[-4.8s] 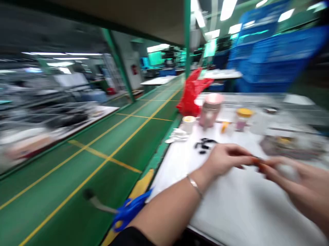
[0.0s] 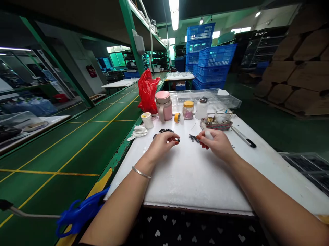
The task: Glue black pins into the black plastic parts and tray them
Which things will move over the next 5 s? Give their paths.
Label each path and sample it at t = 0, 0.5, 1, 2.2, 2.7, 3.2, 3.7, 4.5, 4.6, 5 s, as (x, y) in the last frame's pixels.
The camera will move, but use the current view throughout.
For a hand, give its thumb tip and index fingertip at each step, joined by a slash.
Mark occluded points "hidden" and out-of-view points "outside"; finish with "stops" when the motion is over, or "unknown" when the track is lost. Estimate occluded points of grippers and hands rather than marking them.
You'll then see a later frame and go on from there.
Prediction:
small white glue bottle: (208, 134) (226, 132) (220, 138) (206, 143) (199, 147) (201, 145) (203, 140) (203, 147) (206, 144) (202, 148)
black plastic part: (178, 140) (179, 138) (181, 137) (184, 142) (187, 145) stops
left hand: (176, 142)/(179, 140) (181, 137)/(181, 133) (181, 138)/(177, 137) (186, 142)/(185, 140) (190, 145)/(187, 142) (191, 144)/(187, 144) (190, 143)/(188, 141) stops
right hand: (196, 135)/(199, 139) (222, 137)/(222, 138) (221, 144)/(219, 144) (194, 142)/(194, 145) (194, 145)/(193, 147) (192, 144)/(193, 149) (190, 142)/(192, 144) (195, 143)/(193, 147) stops

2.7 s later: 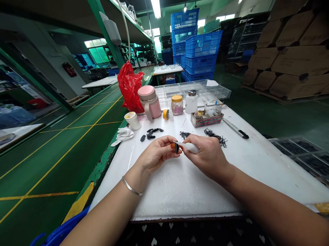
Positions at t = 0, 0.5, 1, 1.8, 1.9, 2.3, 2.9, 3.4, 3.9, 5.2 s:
small white glue bottle: (190, 148) (193, 145) (194, 140) (194, 148) (197, 144) (193, 150) (189, 153) (193, 140) (191, 145) (195, 143)
black plastic part: (176, 148) (176, 147) (177, 144) (176, 145) (177, 146) (175, 146) (177, 146) (176, 145) (177, 144) (164, 138)
left hand: (180, 147)/(177, 144) (180, 146)/(177, 145) (179, 145)/(178, 143) (178, 146)/(178, 144) (179, 147)/(178, 145) (180, 147)/(178, 144) (180, 149)/(179, 145) (180, 145)/(178, 143) (180, 146)/(178, 142) (173, 141)/(170, 137)

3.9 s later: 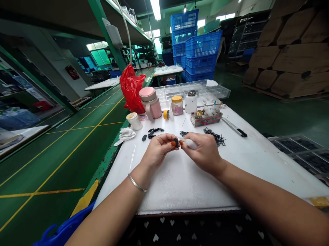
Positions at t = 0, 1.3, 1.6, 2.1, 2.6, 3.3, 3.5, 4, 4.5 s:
small white glue bottle: (190, 143) (193, 141) (197, 141) (192, 144) (189, 147) (187, 149) (190, 143) (189, 139) (186, 140)
black plastic part: (176, 142) (164, 136) (170, 140) (174, 143) (176, 145) stops
left hand: (179, 144)/(178, 141) (172, 140)/(170, 136) (173, 143)/(173, 138) (176, 145)/(176, 141) (178, 146)/(178, 142) (180, 147)/(177, 144) (180, 147)/(177, 144) stops
right hand: (183, 143)/(182, 146) (188, 140)/(187, 144) (187, 140)/(185, 146) (185, 143)/(188, 149) (184, 146)/(184, 148) (182, 148)/(182, 152) (179, 146)/(181, 151) (178, 145)/(179, 149) (176, 147)/(179, 148)

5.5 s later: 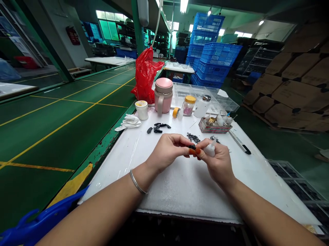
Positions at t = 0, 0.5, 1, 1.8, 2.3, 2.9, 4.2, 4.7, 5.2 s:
right hand: (194, 149)/(195, 154) (194, 152)/(195, 156) (194, 151)/(197, 156) (193, 151)/(193, 154) (193, 150)/(193, 153) (191, 151)/(193, 155) (195, 149)/(197, 154) (196, 151)/(199, 157) (198, 151)/(202, 157)

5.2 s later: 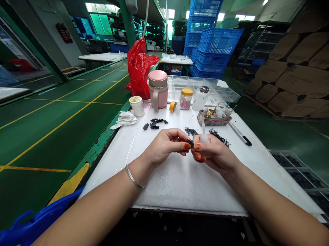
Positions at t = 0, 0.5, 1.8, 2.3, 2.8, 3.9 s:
small white glue bottle: (204, 139) (204, 142) (206, 144) (203, 142) (212, 131) (219, 132)
black plastic part: (191, 144) (189, 143) (190, 144) (190, 144) (182, 137) (181, 137)
left hand: (195, 147)/(189, 143) (191, 144)/(189, 141) (192, 145)/(189, 142) (193, 146)/(190, 142) (186, 139)/(183, 135) (184, 140)/(182, 134)
right hand: (193, 146)/(198, 152) (189, 146)/(193, 151) (190, 148)/(193, 153) (191, 148)/(195, 153) (210, 127)/(202, 124) (210, 132)/(210, 132)

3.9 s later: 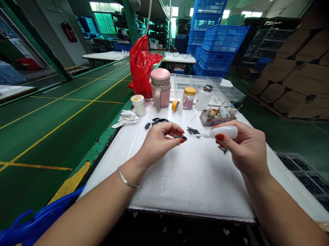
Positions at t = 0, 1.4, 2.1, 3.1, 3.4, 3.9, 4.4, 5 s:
small white glue bottle: (223, 133) (223, 133) (224, 134) (229, 124) (208, 139) (212, 142) (241, 126) (235, 128)
black plastic part: (183, 137) (184, 138) (183, 138) (184, 137) (189, 139) (194, 137) (219, 124) (213, 127)
left hand: (186, 141)/(184, 134) (187, 141)/(184, 135) (186, 140)/(184, 136) (188, 140)/(184, 134) (190, 139)/(185, 129) (195, 140)/(190, 129) (173, 119)/(169, 115) (188, 133)/(192, 137)
right hand: (214, 133)/(214, 133) (214, 134)/(214, 133) (213, 135)/(214, 133) (223, 127)/(226, 120) (194, 141)/(194, 139) (191, 140)/(196, 148) (225, 123)/(225, 128) (218, 125)/(217, 133)

